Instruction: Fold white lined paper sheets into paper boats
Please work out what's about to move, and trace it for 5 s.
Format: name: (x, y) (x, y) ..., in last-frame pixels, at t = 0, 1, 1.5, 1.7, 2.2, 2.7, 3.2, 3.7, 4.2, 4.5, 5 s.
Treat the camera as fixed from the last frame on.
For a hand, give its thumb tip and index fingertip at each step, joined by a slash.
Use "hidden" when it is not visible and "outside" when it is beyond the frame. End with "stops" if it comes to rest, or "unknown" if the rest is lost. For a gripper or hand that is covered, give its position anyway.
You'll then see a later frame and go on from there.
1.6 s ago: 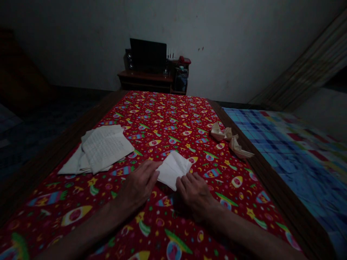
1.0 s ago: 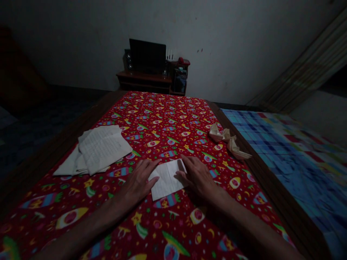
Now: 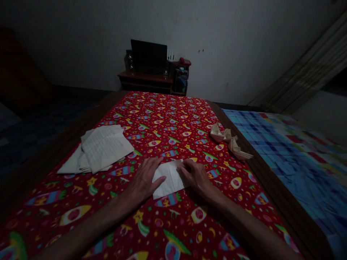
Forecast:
tan paper boat: (239, 150) (239, 150) (239, 150) (239, 150) (239, 150) (235, 148) (232, 145) (231, 146) (232, 146) (232, 146) (235, 145)
left hand: (164, 176)/(165, 159) (174, 198)/(184, 184) (172, 200)/(183, 190) (162, 203)/(176, 193) (153, 205)/(167, 197) (153, 202)/(168, 195) stops
right hand: (181, 168)/(184, 173) (180, 167)/(185, 173) (183, 176)/(179, 165) (189, 206)/(182, 184) (241, 147)/(238, 146) (239, 149)/(238, 150) (235, 148)/(236, 151) (233, 148)/(232, 148) unknown

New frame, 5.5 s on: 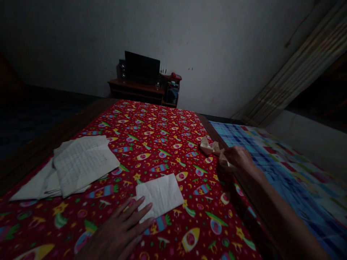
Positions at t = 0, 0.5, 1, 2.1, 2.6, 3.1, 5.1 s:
left hand: (137, 229)/(156, 219) (132, 231)/(152, 221) (133, 234)/(150, 222) (132, 233)/(150, 224) (135, 232)/(152, 221) (134, 232)/(152, 222) (135, 227)/(154, 219)
right hand: (225, 152)/(224, 152) (206, 143)/(207, 143) (202, 148)/(204, 145) (205, 146)/(207, 143) (204, 146)/(207, 142) (207, 144)/(208, 143) (214, 145)/(216, 144)

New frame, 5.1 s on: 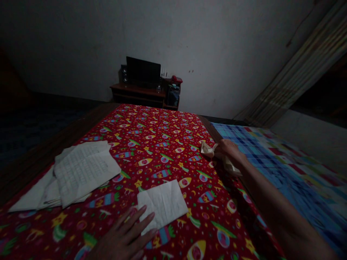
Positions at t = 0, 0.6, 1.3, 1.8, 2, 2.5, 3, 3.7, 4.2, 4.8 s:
left hand: (136, 240)/(157, 231) (135, 242)/(156, 232) (138, 242)/(157, 232) (138, 239)/(158, 230) (137, 239)/(157, 231) (137, 243)/(155, 233) (135, 242)/(156, 233) (135, 242)/(155, 233) (137, 245)/(159, 235) (140, 208)/(148, 189)
right hand: (219, 149)/(220, 147) (207, 148)/(209, 148) (207, 147)/(210, 147) (208, 146)/(211, 147) (209, 144)/(212, 146) (231, 150)/(233, 153) (231, 166)/(231, 167) (230, 167)/(231, 168) (175, 226)/(170, 214) (179, 230)/(171, 217)

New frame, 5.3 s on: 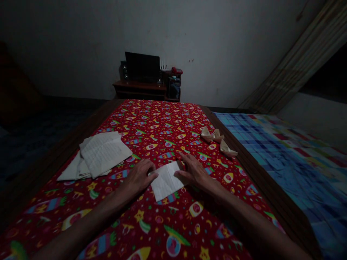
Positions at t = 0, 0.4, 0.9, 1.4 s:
folded white lined paper sheet: (168, 181) (166, 169) (166, 186) (172, 155)
left hand: (157, 173)/(153, 174) (156, 158)/(154, 160) (150, 183)/(152, 183) (147, 166)/(153, 164)
right hand: (179, 173)/(179, 153) (177, 162)/(176, 151) (180, 188)/(177, 172) (189, 165)/(179, 162)

